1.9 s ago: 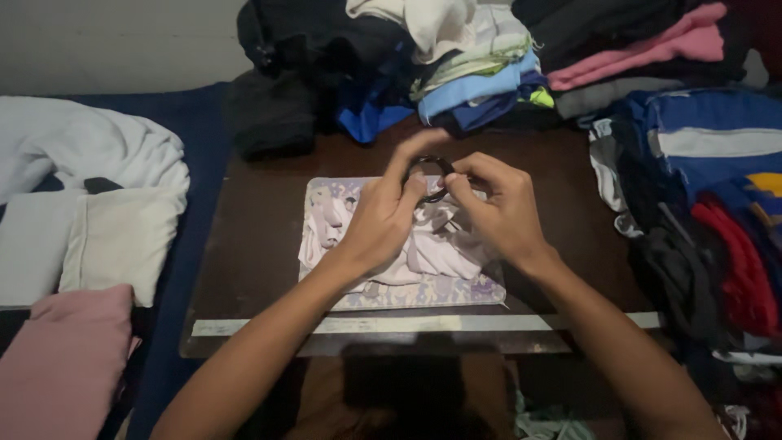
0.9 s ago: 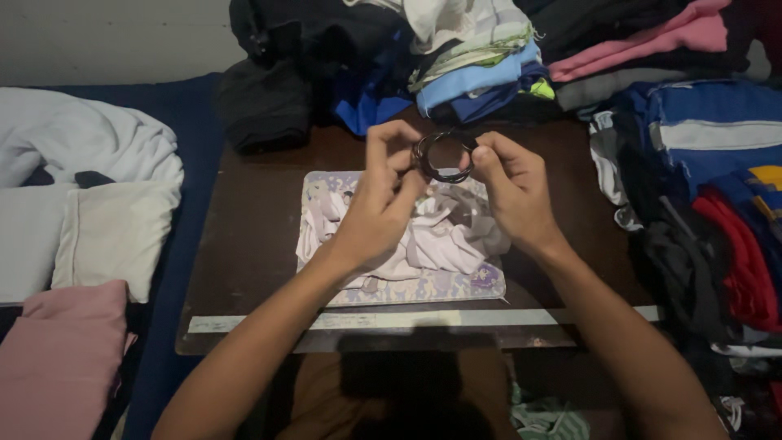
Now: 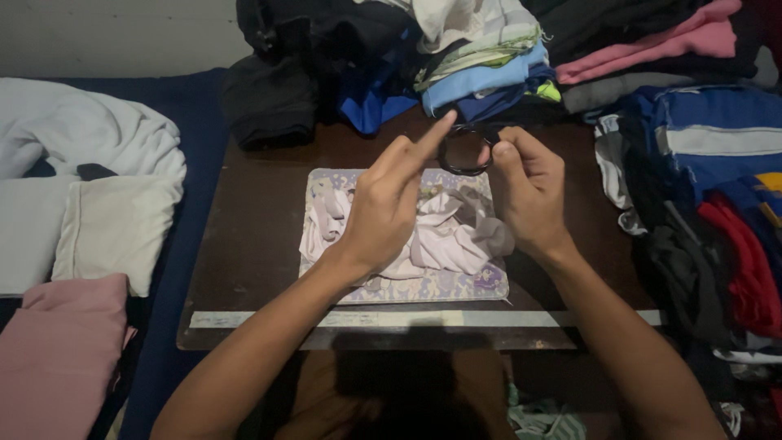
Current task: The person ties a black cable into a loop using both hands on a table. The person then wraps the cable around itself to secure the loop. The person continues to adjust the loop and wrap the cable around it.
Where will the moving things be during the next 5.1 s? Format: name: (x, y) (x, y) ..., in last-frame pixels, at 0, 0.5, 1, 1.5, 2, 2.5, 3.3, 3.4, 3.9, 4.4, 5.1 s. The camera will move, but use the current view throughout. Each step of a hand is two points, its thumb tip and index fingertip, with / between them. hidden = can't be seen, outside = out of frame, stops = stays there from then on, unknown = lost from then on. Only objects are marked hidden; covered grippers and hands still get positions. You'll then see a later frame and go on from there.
coiled black USB cable: (466, 149) (452, 169) (458, 165) (456, 165) (467, 158) (462, 161) (445, 160) (443, 161) (430, 163) (414, 171) (447, 164)
left hand: (420, 167)/(450, 117) (426, 155)/(450, 170) (429, 157)/(439, 172) (428, 175)/(429, 179) (431, 179)/(431, 183) (437, 192)/(458, 168) (429, 175)/(430, 164) (431, 178)/(430, 162) (423, 167)/(413, 160) (411, 164)/(400, 159) (443, 192)/(439, 171)
right hand: (500, 144)/(485, 162) (475, 158)/(472, 165) (486, 155)/(481, 160) (479, 154)/(480, 153) (496, 138)/(491, 148) (487, 140)/(482, 141) (471, 154)/(467, 157) (469, 157)/(466, 161) (454, 168)/(452, 166) (437, 186)/(439, 176) (459, 166)/(455, 175)

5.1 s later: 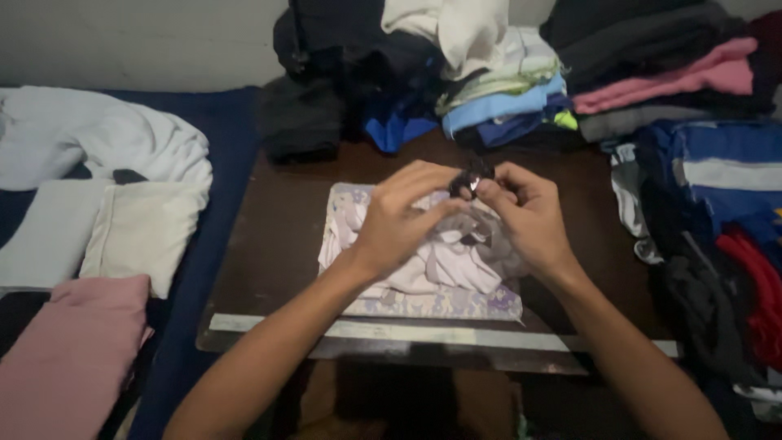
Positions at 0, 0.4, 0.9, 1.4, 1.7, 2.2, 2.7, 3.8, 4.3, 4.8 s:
coiled black USB cable: (470, 182) (466, 174) (450, 164) (457, 167) (459, 164) (467, 181) (455, 178) (450, 196) (457, 184) (460, 188)
left hand: (468, 208)/(464, 189) (459, 195)/(457, 182) (443, 176)/(444, 172) (451, 180)/(452, 178) (454, 183)/(444, 157) (469, 202)/(466, 181) (453, 185)/(444, 180) (448, 182)/(445, 182) (443, 193)/(457, 170) (457, 197)/(461, 179)
right hand: (481, 184)/(477, 193) (479, 184)/(480, 192) (490, 178)/(480, 163) (492, 172)/(487, 163) (491, 176)/(487, 169) (493, 176)/(499, 163) (469, 196)/(478, 160) (468, 202)/(460, 181) (477, 189)/(475, 175) (477, 191)/(472, 179)

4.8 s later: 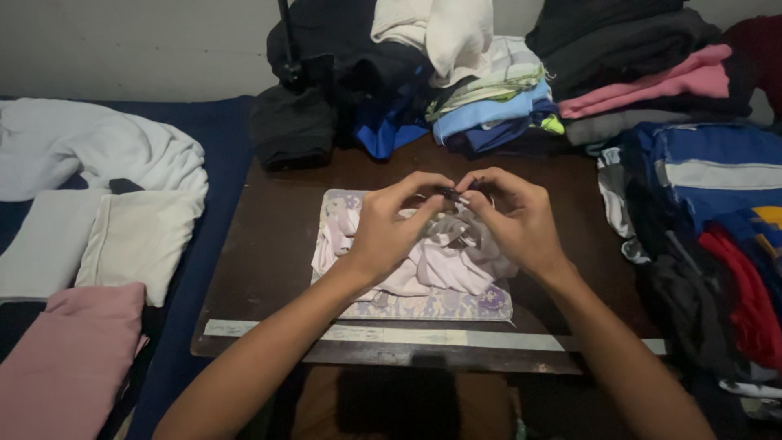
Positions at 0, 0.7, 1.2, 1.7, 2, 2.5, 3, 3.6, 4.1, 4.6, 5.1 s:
left hand: (446, 203)/(450, 186) (431, 181)/(430, 180) (434, 183)/(423, 169) (449, 203)/(450, 177) (441, 195)/(443, 172) (443, 197)/(445, 175) stops
right hand: (467, 198)/(461, 186) (458, 199)/(448, 188) (452, 207)/(445, 186) (465, 195)/(463, 183) (457, 204)/(457, 180) (459, 198)/(462, 180) stops

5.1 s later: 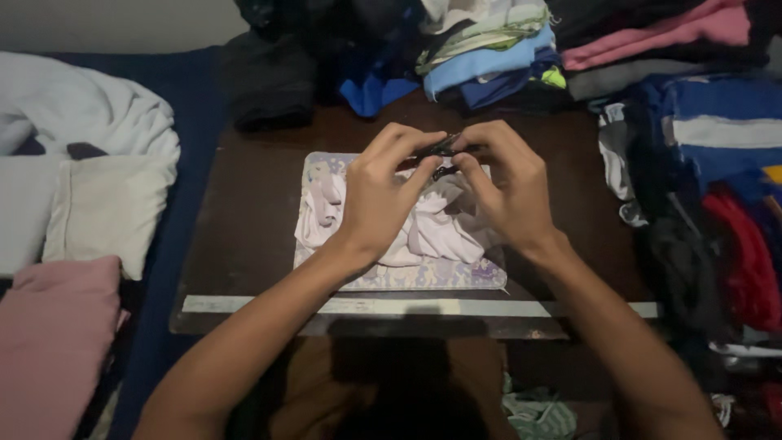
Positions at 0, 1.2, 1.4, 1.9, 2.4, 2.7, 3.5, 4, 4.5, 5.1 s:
coiled black USB cable: (442, 155) (441, 173) (450, 178) (446, 176) (445, 173) (431, 172) (442, 175) (444, 178) (439, 173) (437, 168)
left hand: (439, 162)/(440, 136) (433, 170)/(442, 155) (433, 175)/(442, 160) (436, 176)/(437, 162) (436, 176)/(433, 159) (431, 169)/(426, 158) (432, 174)/(427, 163) (436, 176)/(430, 161) (430, 167)/(426, 156) (439, 168)/(432, 148)
right hand: (458, 156)/(458, 142) (451, 172)/(453, 158) (451, 175)/(455, 157) (447, 179)/(449, 158) (443, 177)/(447, 156) (447, 169)/(446, 149) (449, 169)/(446, 159) (448, 166)/(447, 157) stops

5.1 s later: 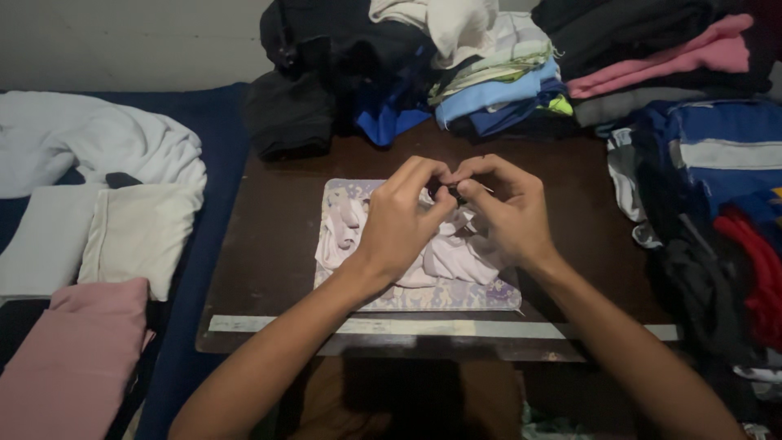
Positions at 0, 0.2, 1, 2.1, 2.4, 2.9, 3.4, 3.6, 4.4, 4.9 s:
coiled black USB cable: (448, 193) (449, 193) (454, 179) (459, 186) (457, 186) (455, 191) (468, 185) (464, 184) (461, 192) (460, 177)
left hand: (450, 194)/(444, 175) (449, 195)/(446, 177) (457, 189)/(458, 169) (446, 190)/(441, 157) (453, 194)/(453, 168) (443, 184)/(455, 169) (464, 191)/(468, 156) (452, 184)/(454, 156) (453, 183)/(449, 175) (444, 184)/(454, 154)
right hand: (462, 188)/(458, 181) (462, 188)/(461, 179) (473, 181)/(483, 162) (481, 180)/(490, 160) (479, 186)/(492, 162) (467, 196)/(481, 174) (483, 176)/(481, 145) (482, 177)/(472, 137) (485, 173)/(497, 150) (477, 178)/(473, 151)

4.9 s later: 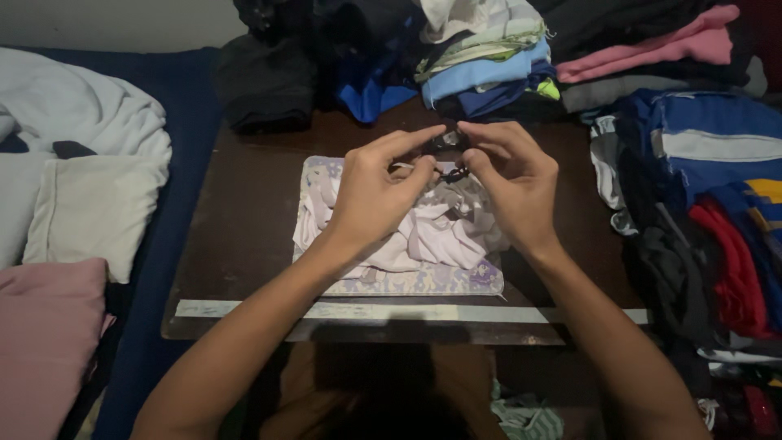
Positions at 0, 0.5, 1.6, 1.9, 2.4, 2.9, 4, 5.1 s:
coiled black USB cable: (448, 154) (449, 170) (444, 176) (446, 175) (444, 177) (446, 177) (447, 173) (457, 166)
left hand: (432, 160)/(443, 129) (434, 161)/(442, 135) (431, 158)/(429, 154) (432, 161)/(428, 153) (436, 167)/(429, 158) (436, 172)/(430, 159) (431, 163)/(431, 153) (446, 169)/(443, 157)
right hand: (466, 156)/(464, 126) (462, 162)/(453, 141) (459, 165)/(448, 147) (461, 168)/(449, 147) (462, 166)/(452, 147) (460, 168)/(453, 149) (461, 167)/(453, 148) (465, 160)/(475, 145)

